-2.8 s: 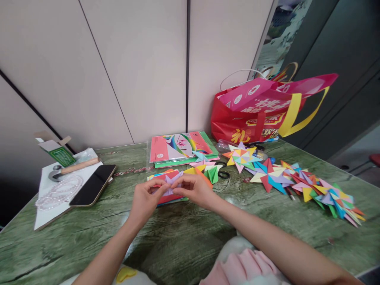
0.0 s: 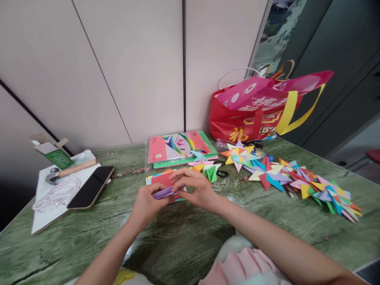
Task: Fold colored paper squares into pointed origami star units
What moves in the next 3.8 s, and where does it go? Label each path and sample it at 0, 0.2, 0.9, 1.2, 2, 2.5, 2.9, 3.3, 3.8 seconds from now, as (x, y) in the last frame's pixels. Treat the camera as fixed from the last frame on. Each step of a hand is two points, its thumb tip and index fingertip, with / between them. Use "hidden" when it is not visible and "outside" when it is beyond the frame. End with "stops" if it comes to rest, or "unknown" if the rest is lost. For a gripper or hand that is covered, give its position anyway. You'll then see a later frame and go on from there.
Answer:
lavender folded origami unit: (165, 192) (165, 192) (170, 183) (170, 184) (171, 183) (172, 186) (167, 180) (174, 179) (170, 192)
left hand: (174, 197)/(173, 196) (174, 196)/(171, 199) (173, 189)/(168, 176) (169, 184)/(164, 180) (174, 190)/(168, 176) (175, 193)/(171, 179) (171, 187)/(164, 173) (172, 188)/(174, 185) (174, 193)/(182, 189)
right hand: (175, 192)/(173, 194) (174, 193)/(172, 192) (174, 184)/(180, 187) (175, 184)/(180, 187) (174, 183)/(176, 178) (176, 175)/(180, 184) (173, 187)/(174, 175) (176, 181)/(177, 176) (175, 191)/(171, 192)

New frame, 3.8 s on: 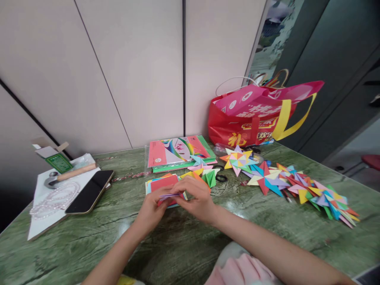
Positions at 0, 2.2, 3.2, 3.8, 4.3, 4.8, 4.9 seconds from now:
lavender folded origami unit: (170, 196) (187, 165) stops
red paper square: (164, 184) (164, 184) (165, 195) (164, 195) (167, 188) (160, 181) (161, 181)
left hand: (175, 198)/(182, 193) (145, 177)/(139, 166) (94, 190)/(79, 209) (90, 200)/(82, 223) (137, 174)/(139, 186) (143, 174)/(166, 169) (148, 173)/(165, 169)
right hand: (175, 196)/(171, 197) (173, 208)/(169, 199) (176, 200)/(174, 204) (175, 201)/(175, 205) (180, 183)/(177, 185) (175, 195)/(171, 195) (174, 194)/(171, 194)

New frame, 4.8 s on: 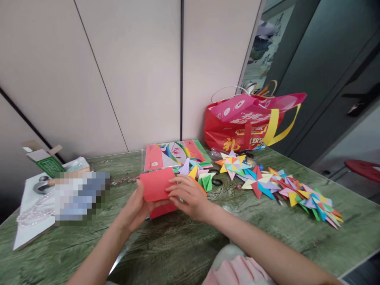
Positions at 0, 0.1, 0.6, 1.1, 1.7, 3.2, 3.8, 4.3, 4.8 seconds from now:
red paper square: (159, 185) (159, 185) (166, 193) (166, 197) (164, 195) stops
left hand: (141, 179)/(163, 173) (146, 178)/(162, 174) (156, 186)/(168, 179) (166, 196)/(167, 189) (149, 187)/(148, 187) (126, 182)/(120, 189) (126, 181)/(122, 187) (125, 181)/(122, 187) (123, 184)/(124, 187)
right hand: (172, 199)/(168, 199) (172, 198)/(168, 198) (175, 190)/(174, 191) (174, 193)/(172, 192) stops

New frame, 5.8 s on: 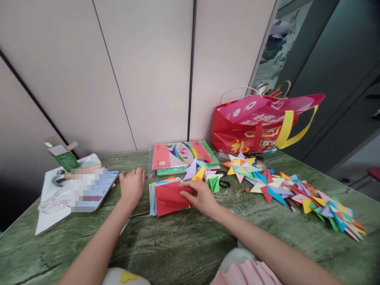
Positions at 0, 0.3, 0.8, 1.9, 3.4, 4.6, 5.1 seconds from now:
left hand: (144, 173)/(144, 173) (168, 176)/(168, 174) (174, 188)/(171, 179) (173, 185)/(170, 180) (172, 186)/(170, 180) (172, 186)/(170, 181) (175, 191)/(180, 186)
right hand: (182, 193)/(179, 187) (182, 191)/(179, 186) (183, 188)/(182, 183) (185, 185)/(184, 181) (185, 185)/(186, 182) (185, 184)/(186, 182) (181, 190)/(182, 188)

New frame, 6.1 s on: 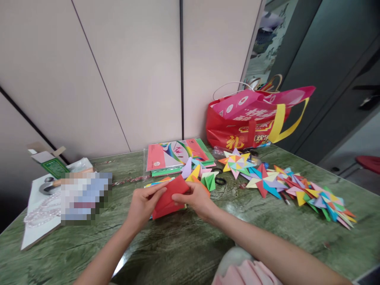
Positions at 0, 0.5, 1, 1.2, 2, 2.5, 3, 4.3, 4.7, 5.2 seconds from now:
left hand: (166, 189)/(170, 183) (167, 189)/(169, 181) (166, 189)/(168, 183) (165, 188)/(167, 181) (166, 188)/(166, 181) (166, 188)/(167, 181) (165, 188)/(167, 181) (164, 186)/(165, 180) (171, 195)/(173, 183) (171, 193)/(165, 176)
right hand: (173, 197)/(173, 191) (174, 196)/(174, 190) (174, 197)/(175, 189) (178, 187)/(179, 188) (179, 186)/(180, 188) (171, 202)/(168, 196) (172, 197)/(172, 199) (182, 181)/(183, 187) (177, 196)/(174, 195) (178, 194)/(174, 193)

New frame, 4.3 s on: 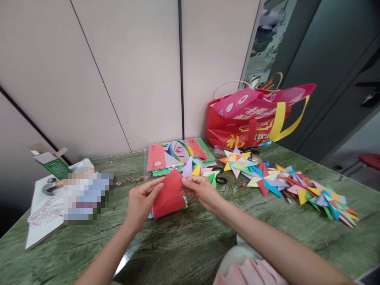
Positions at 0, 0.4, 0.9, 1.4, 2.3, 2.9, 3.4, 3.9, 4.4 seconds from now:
red paper square: (169, 188) (171, 193) (170, 194) (168, 190) (171, 187) (171, 194) (171, 191) (173, 187) (162, 179)
left hand: (164, 185)/(165, 179) (171, 194)/(174, 182) (172, 192)/(166, 175) (177, 196)/(173, 189) (169, 194)/(163, 189) (163, 186)/(162, 180) (172, 195)/(172, 191) (174, 194)/(173, 192) (163, 186)/(162, 183)
right hand: (183, 180)/(184, 187) (178, 195)/(175, 194) (179, 193)/(174, 192) (179, 189)/(177, 184) (177, 195)/(175, 182) (178, 200)/(173, 188) (179, 196)/(176, 195) (179, 194)/(183, 171) (190, 176)/(195, 165)

